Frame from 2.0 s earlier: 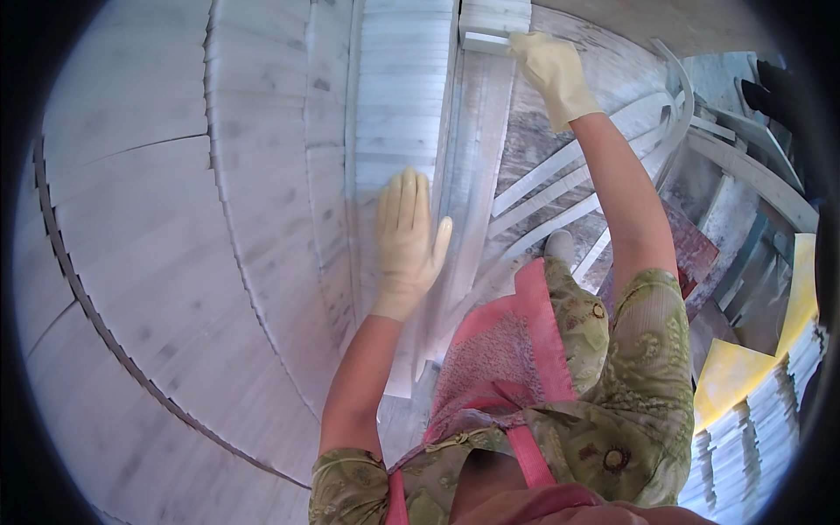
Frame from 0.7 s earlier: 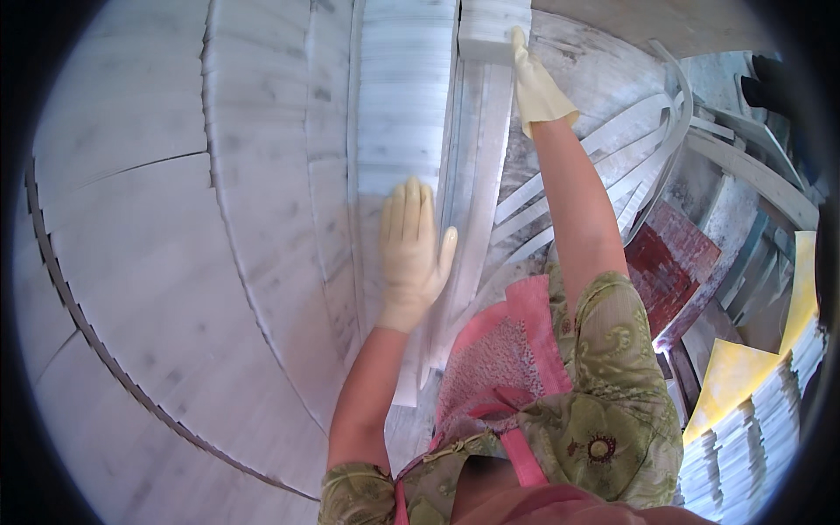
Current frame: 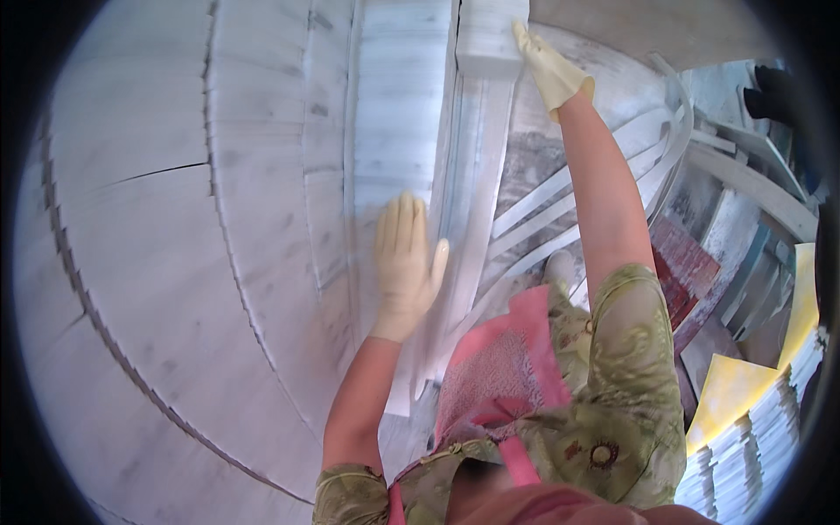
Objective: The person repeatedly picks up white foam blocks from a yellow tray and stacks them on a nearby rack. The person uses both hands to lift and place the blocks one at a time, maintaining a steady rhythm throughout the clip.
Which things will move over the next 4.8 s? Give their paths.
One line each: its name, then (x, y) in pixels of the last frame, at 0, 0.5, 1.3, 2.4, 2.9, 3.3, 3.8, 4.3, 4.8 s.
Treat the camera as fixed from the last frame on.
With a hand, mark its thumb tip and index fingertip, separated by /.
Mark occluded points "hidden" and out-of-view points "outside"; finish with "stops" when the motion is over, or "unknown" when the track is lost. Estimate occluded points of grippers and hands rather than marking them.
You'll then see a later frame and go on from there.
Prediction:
long white marble strip: hidden hidden hidden (434, 346) (408, 283) (400, 283) (400, 282) (405, 278) (404, 322)
left hand: (441, 243)/(415, 201) (457, 245)/(431, 202) outside (421, 447)/(384, 423) (420, 427)/(383, 409) (414, 427)/(377, 412) (409, 421)/(373, 407) (412, 410)/(377, 397) (418, 392)/(383, 379)
right hand: (520, 34)/(531, 33) (655, 316)/(637, 302) outside (426, 295)/(369, 153) (412, 164)/(400, 158) (397, 169)/(387, 163) (402, 160)/(393, 155) (439, 160)/(448, 138) (663, 374)/(659, 358)

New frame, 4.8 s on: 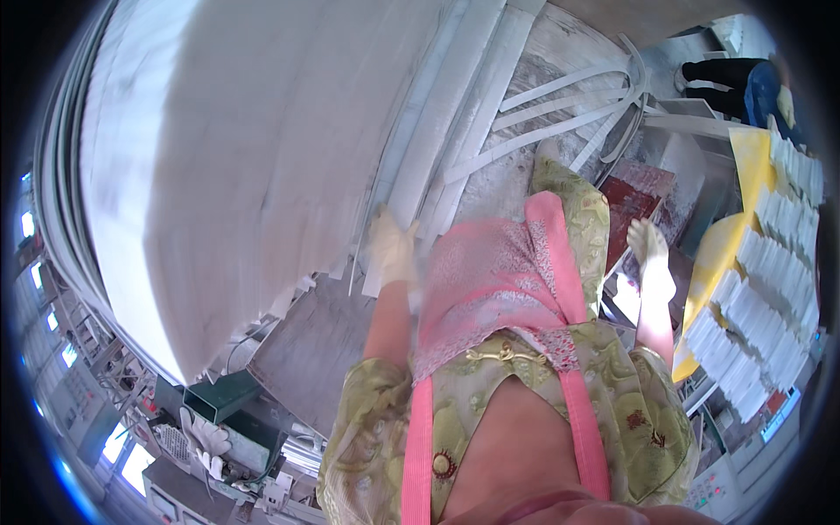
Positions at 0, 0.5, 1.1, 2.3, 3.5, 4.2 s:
left hand: (414, 227)/(379, 207) (414, 212)/(379, 191) (421, 249)/(418, 228) (581, 362)/(573, 354) (692, 413)/(686, 408) (697, 404)/(694, 398)
right hand: (649, 223)/(641, 217) (629, 272)/(623, 270) (606, 290)/(602, 283) (566, 402)/(557, 399) (647, 419)/(665, 420) (662, 413)/(679, 412)

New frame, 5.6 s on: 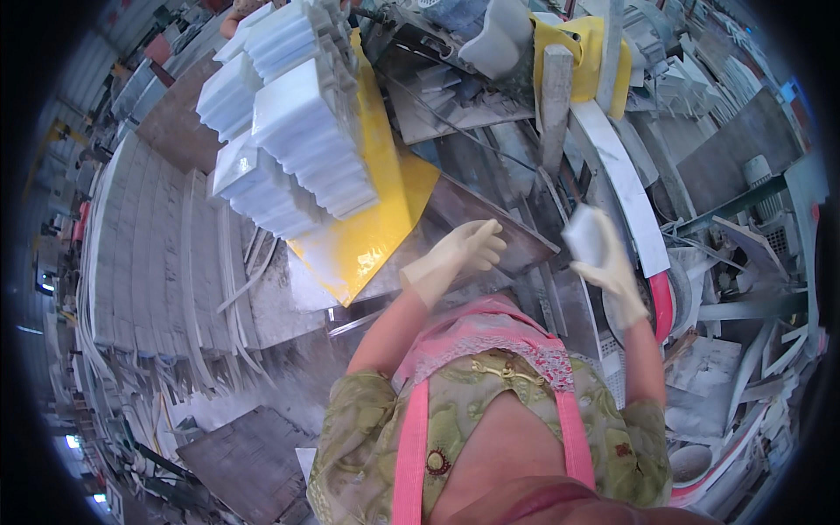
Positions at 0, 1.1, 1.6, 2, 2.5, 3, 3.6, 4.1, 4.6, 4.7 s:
white square tile: (584, 236) (324, 253) (323, 256) (329, 258) (345, 255) hidden hidden hidden hidden hidden
white square tile: (651, 256) (654, 267) (652, 243) (637, 224) (534, 198) (352, 232) (356, 239) (363, 237) (352, 236) (349, 239)
white square tile: hidden hidden hidden hidden (635, 200) (635, 200) (636, 208) (628, 187) (617, 171) (619, 173)
left hand: (490, 225)/(497, 231) (322, 242)/(314, 244) (324, 240)/(316, 246) (323, 242)/(315, 248) (341, 239)/(334, 250) (344, 212)/(328, 212) (338, 235)/(312, 232) (339, 236)/(314, 228) (339, 239)/(312, 227) (344, 232)/(312, 215)
right hand: (575, 268)/(595, 212) (637, 280)/(653, 252) (640, 257)/(645, 229) (635, 244)/(636, 215) (551, 197)/(554, 189) (353, 251)/(343, 229) (637, 228)/(639, 197) (630, 199)/(633, 176) (618, 177)/(617, 157) (618, 171)/(621, 157)

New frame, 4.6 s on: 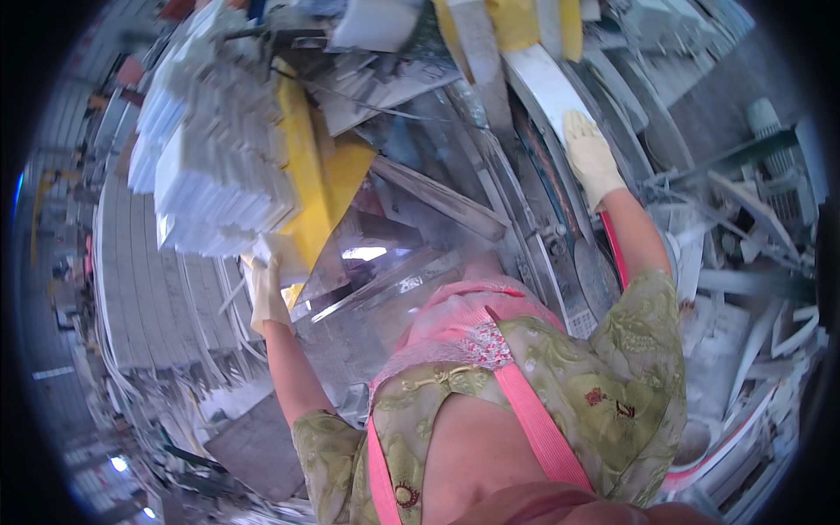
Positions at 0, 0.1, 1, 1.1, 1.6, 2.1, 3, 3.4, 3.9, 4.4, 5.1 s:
white square tile: (575, 127) (577, 130) (285, 238) (285, 238) (290, 239) (287, 239) (294, 233) (286, 244) (284, 263) (277, 273) (283, 258)
white square tile: hidden hidden hidden hidden hidden hidden hidden hidden hidden (561, 111) (565, 142)
left hand: (276, 253)/(256, 243) (279, 246)/(252, 234) (286, 230)/(285, 243) (298, 232)/(284, 243) (298, 235)/(280, 236) (301, 248)/(287, 248) (300, 244)/(284, 246) (297, 241)/(276, 249) (279, 255)/(253, 249) (272, 264)/(243, 265) (276, 251)/(251, 245)
right hand: (574, 135)/(572, 111) (573, 128)/(576, 110) (282, 250)/(286, 231) (289, 245)/(286, 226) (272, 237)/(282, 224) (275, 234)/(284, 233) (312, 224)/(293, 212) (443, 166)/(427, 150) (575, 130)/(590, 116) (509, 91)/(524, 67) (550, 141)/(562, 112)

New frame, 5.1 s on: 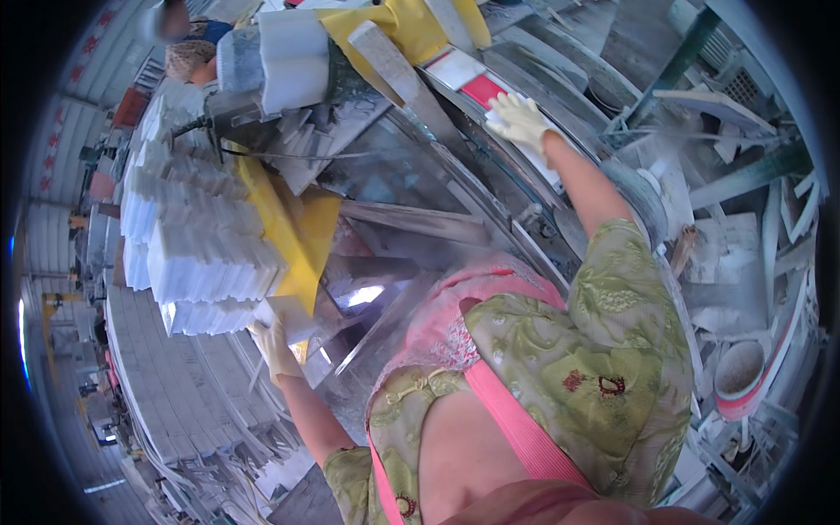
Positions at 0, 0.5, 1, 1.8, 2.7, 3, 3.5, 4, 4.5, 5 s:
white square tile: (541, 157) (564, 161) (551, 141) (396, 177) (296, 310) (296, 320) (295, 325) (296, 321) (299, 316) (301, 311)
white square tile: (508, 121) (523, 122) (524, 125) (392, 190) hidden hidden hidden hidden hidden hidden
white square tile: (455, 68) (455, 68) (455, 68) (455, 68) (455, 68) (467, 85) (472, 87) (477, 93) (500, 105) (512, 115)
left hand: (279, 311)/(255, 313) (277, 307)/(258, 307) (278, 307)/(257, 308) (286, 296)/(273, 303) (292, 302)/(256, 307) (288, 311)/(254, 314) (289, 320)/(253, 324) (290, 315)/(258, 314) stops
right hand: (493, 125)/(494, 94) (560, 169)/(550, 141) (544, 149)/(534, 120) (387, 182)/(389, 182) (329, 250)/(326, 231) (448, 94)/(461, 77) (458, 94)/(468, 76) (464, 97)/(469, 79) (481, 109)/(484, 89) (493, 118)/(496, 96)

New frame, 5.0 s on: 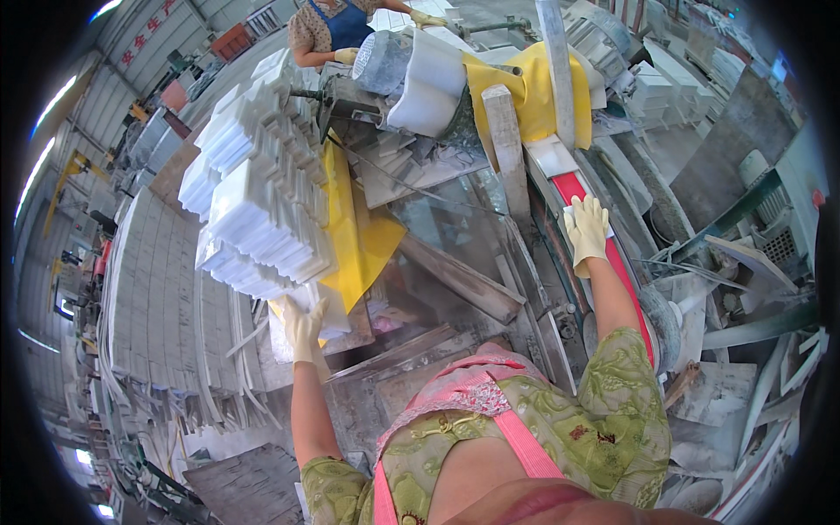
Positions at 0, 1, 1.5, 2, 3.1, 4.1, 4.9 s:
white square tile: (587, 220) (586, 239) (586, 239) (586, 239) (601, 248) (323, 297) (322, 314)
right hand: (566, 215)/(576, 197) (751, 195)/(765, 183) unknown

